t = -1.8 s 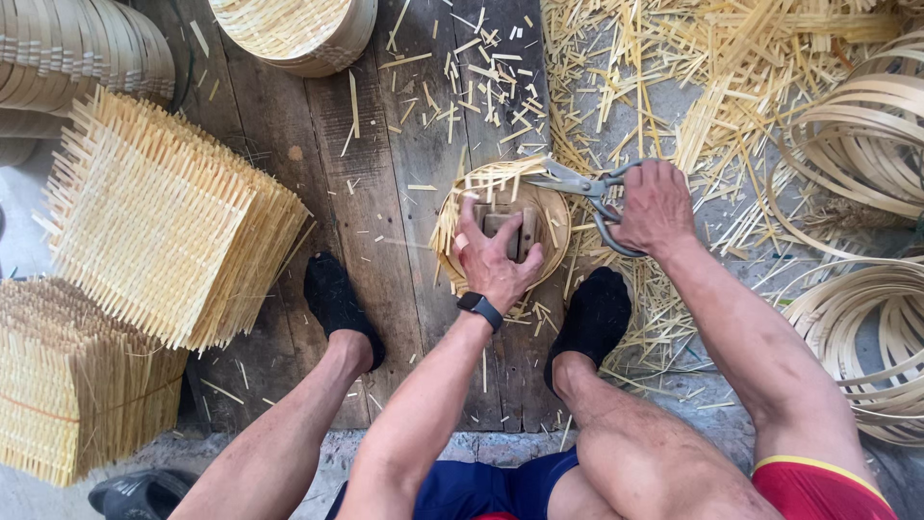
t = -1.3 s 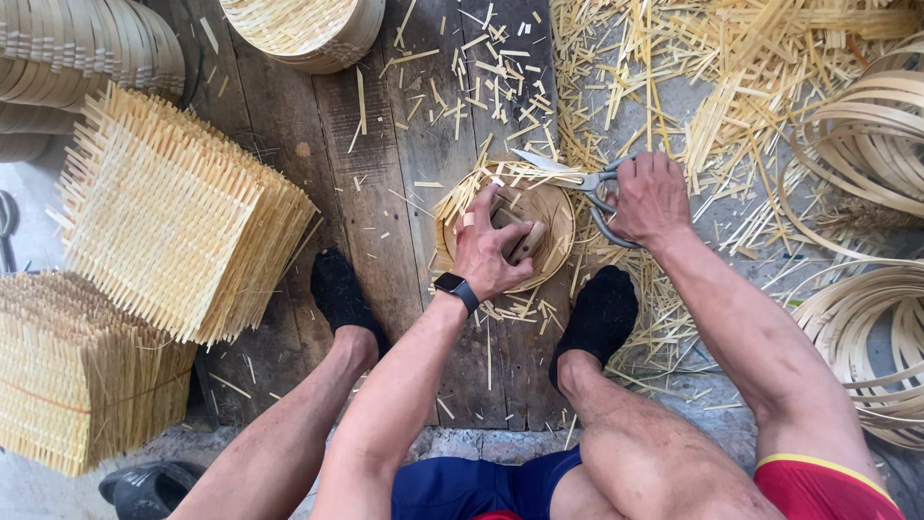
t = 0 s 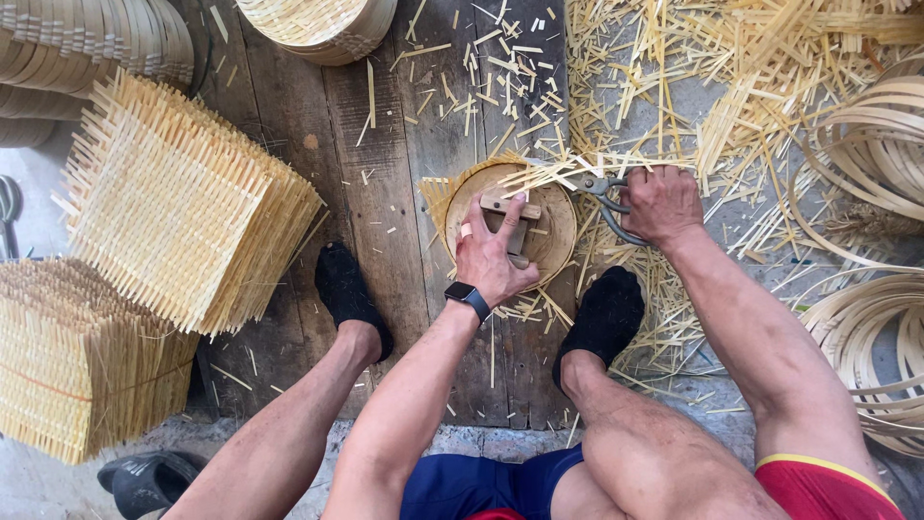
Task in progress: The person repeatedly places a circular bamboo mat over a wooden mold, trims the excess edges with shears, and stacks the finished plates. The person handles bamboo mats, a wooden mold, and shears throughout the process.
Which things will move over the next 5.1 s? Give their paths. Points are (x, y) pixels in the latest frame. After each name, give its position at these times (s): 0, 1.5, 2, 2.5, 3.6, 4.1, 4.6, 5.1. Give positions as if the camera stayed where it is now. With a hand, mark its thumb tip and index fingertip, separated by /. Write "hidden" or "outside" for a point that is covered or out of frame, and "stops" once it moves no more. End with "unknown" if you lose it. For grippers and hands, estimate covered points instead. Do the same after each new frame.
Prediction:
large metal shears: (596, 186) (585, 188) (586, 186) (575, 184) (697, 148) stops
round wooden mold with handle: (510, 227) (514, 231) (512, 232) (513, 240) (522, 243) (530, 242) (524, 247) (519, 231)
round woven bamboo plate: (507, 225) (513, 231) (511, 232) (513, 240) (522, 243) (530, 242) (525, 247) (522, 231)
left hand: (529, 271)/(519, 192) (541, 265)/(535, 203) (523, 276)/(544, 220) (521, 282)/(522, 195) (514, 187)/(508, 176) (516, 182)/(513, 170) (470, 244)/(463, 243) (491, 274)/(500, 273)
right hand: (627, 190)/(641, 179) (604, 204)/(640, 184) (615, 209)/(631, 182) (612, 206)/(630, 182) (574, 208)/(579, 205) (578, 203)/(583, 196) (578, 243)/(580, 243) (566, 259)/(567, 271)

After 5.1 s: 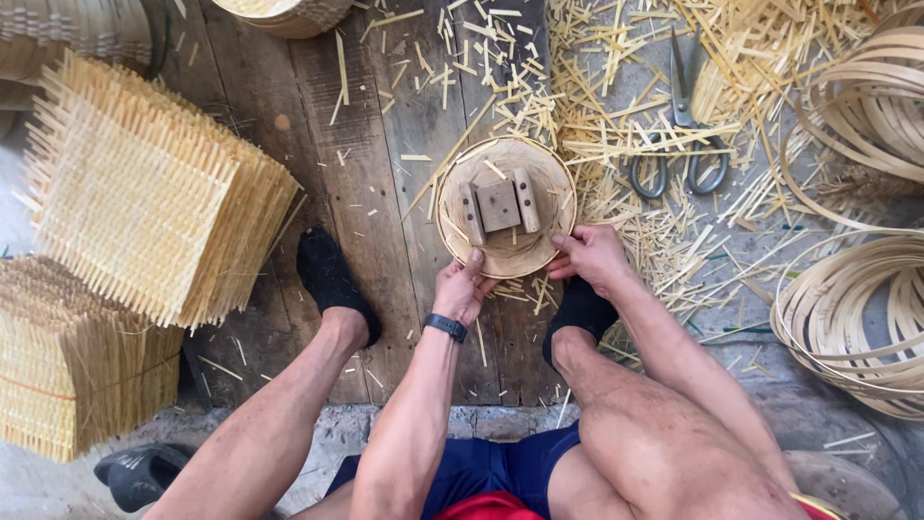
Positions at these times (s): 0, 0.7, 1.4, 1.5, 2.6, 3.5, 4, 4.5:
round wooden mold with handle: (502, 207) (496, 203) (495, 178) (496, 175) (495, 207) (484, 207) stops
round woven bamboo plate: (505, 207) (498, 204) (476, 169) (478, 166) (362, 189) (465, 197) (437, 69) outside
left hand: (475, 252)/(485, 250) (487, 257)/(485, 253) (441, 195)/(440, 166) (439, 187)/(439, 161) (261, 164)/(297, 168) (466, 158)/(435, 137) (414, 171)/(444, 152) outside
right hand: (552, 234)/(552, 246) (540, 234)/(539, 245) (487, 228)/(550, 152) (487, 216)/(547, 155) (521, 220)/(511, 195) (577, 242)/(587, 218) (578, 243)/(581, 224) (579, 243)/(581, 224)

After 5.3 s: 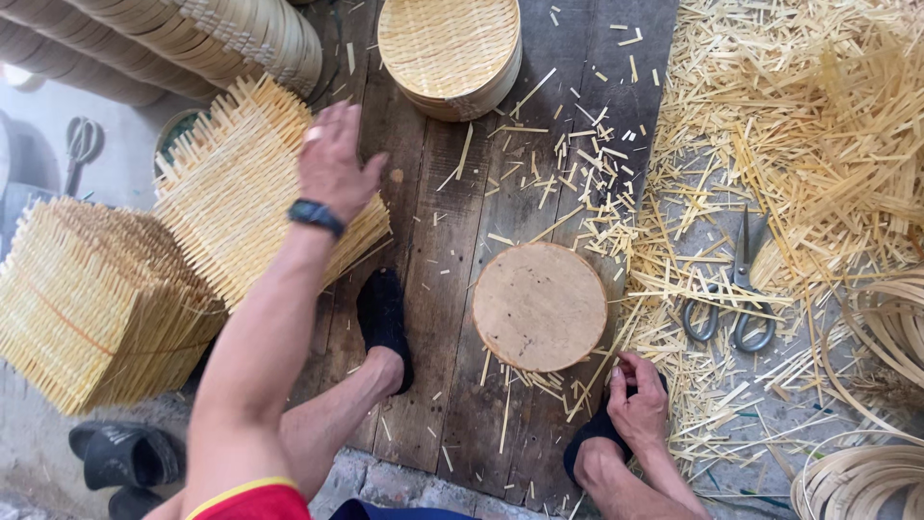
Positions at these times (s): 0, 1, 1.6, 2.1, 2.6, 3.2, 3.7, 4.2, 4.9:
square woven bamboo mat: (253, 188) (374, 194) (542, 312) (556, 299) (566, 291) (557, 289) stops
thin bamboo hoop: hidden hidden hidden hidden hidden hidden outside outside (771, 448)
left hand: (385, 160)/(352, 104) (386, 297)/(391, 267) (478, 303)/(469, 295) (491, 289)/(470, 272) (540, 364)/(535, 360) (545, 359)/(543, 355) (596, 390)/(595, 377) (609, 393)/(611, 381) (672, 359)/(701, 333)
right hand: (617, 371)/(623, 353) (628, 350)/(624, 340) (605, 334)/(609, 324) (619, 320)/(625, 314) (628, 321)/(635, 317) outside outside outside outside

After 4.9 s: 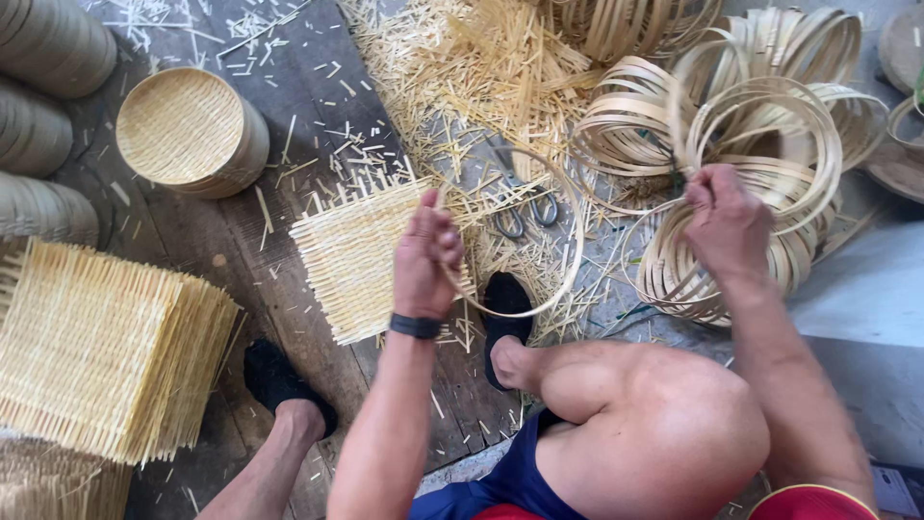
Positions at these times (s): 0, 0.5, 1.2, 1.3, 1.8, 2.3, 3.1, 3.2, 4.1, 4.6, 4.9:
square woven bamboo mat: (372, 260) (372, 260) (372, 260) (372, 260) (372, 260) (372, 260) (372, 260) (372, 260) (372, 260) (372, 260) (383, 233)
thin bamboo hoop: (511, 231) (453, 245) (390, 266) (376, 260) (383, 259) (387, 266) (386, 258) (386, 257) (394, 256) (393, 258) (390, 245)
bunch of bamboo hoops: (765, 155) (718, 178) stops
left hand: (421, 213)/(435, 193) (349, 232)/(367, 221) (299, 278)/(324, 305) (323, 287)/(347, 302) (282, 272)/(313, 266) (290, 269)/(307, 292) (331, 278)/(324, 274) (332, 276)/(323, 272) (340, 277)/(330, 273) (340, 278)/(332, 275) (356, 223)/(340, 207)
right hand: (701, 184)/(700, 185) (555, 179)/(545, 170) (415, 172)/(430, 209) (436, 163)/(432, 205) (433, 187)/(419, 203) (429, 191)/(439, 217) (438, 235)/(438, 227) (439, 234)/(438, 226) (443, 234)/(446, 225) (439, 235)/(444, 226) (392, 310)/(361, 249)

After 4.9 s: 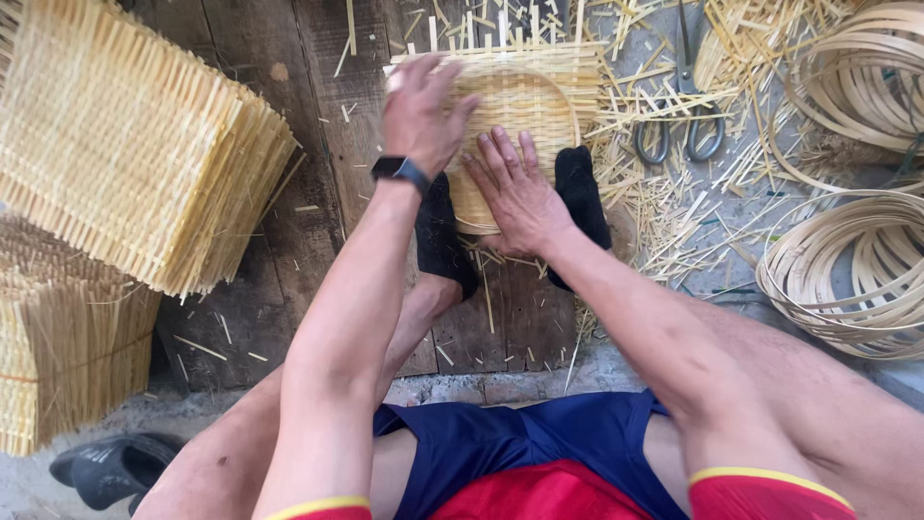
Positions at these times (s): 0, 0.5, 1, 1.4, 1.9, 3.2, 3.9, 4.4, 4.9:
large metal shears: (686, 87) (686, 87) (686, 87) (686, 87) (686, 87) hidden (655, 110) (652, 136) (662, 179)
square woven bamboo mat: (505, 133) (508, 144) (505, 144) (499, 164) (492, 168) (501, 165) (491, 173) (491, 171) (500, 174)
thin bamboo hoop: (508, 150) (510, 155) (505, 148) (500, 159) (494, 163) (502, 168) (505, 179) (503, 170) (509, 172)
left hand: (470, 104)/(453, 71) (493, 73)/(492, 60) (493, 63)/(488, 71) (494, 69)/(482, 88) (487, 79)/(479, 95) (429, 132)/(390, 118) (486, 247)/(503, 232) (540, 196)/(504, 109) (529, 218)/(537, 125)
right hand: (487, 236)/(472, 148) (474, 244)/(470, 168) (497, 140)/(494, 114) (523, 80)/(517, 81) (543, 78)/(545, 121) (535, 51)/(554, 36) (651, 171)/(688, 153) (642, 162)/(654, 151) (637, 197)/(637, 210)

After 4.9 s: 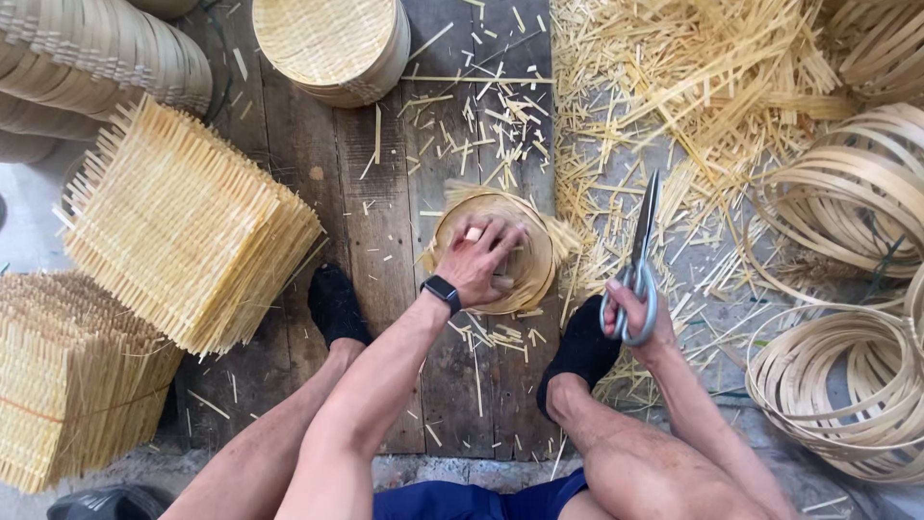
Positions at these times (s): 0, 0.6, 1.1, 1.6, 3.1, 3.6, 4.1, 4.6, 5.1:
large metal shears: (638, 267) (607, 258) (588, 242) (584, 233) (569, 227) (566, 227) (571, 229) (576, 231) (568, 224)
left hand: (512, 295)/(518, 215) (510, 278)/(483, 211) (534, 255)/(483, 206) (528, 278)/(507, 213) (499, 304)/(516, 230) (498, 296)/(469, 226) (482, 302)/(497, 230) (519, 282)/(449, 230) (507, 302)/(486, 220)
right hand: (610, 283)/(612, 295) (581, 273)/(605, 276) (606, 249)/(622, 248) (598, 245)/(623, 235) (596, 238)/(611, 227) (602, 234)/(606, 227) (609, 238)/(620, 232) (600, 241)/(619, 229) (588, 240)/(612, 225)

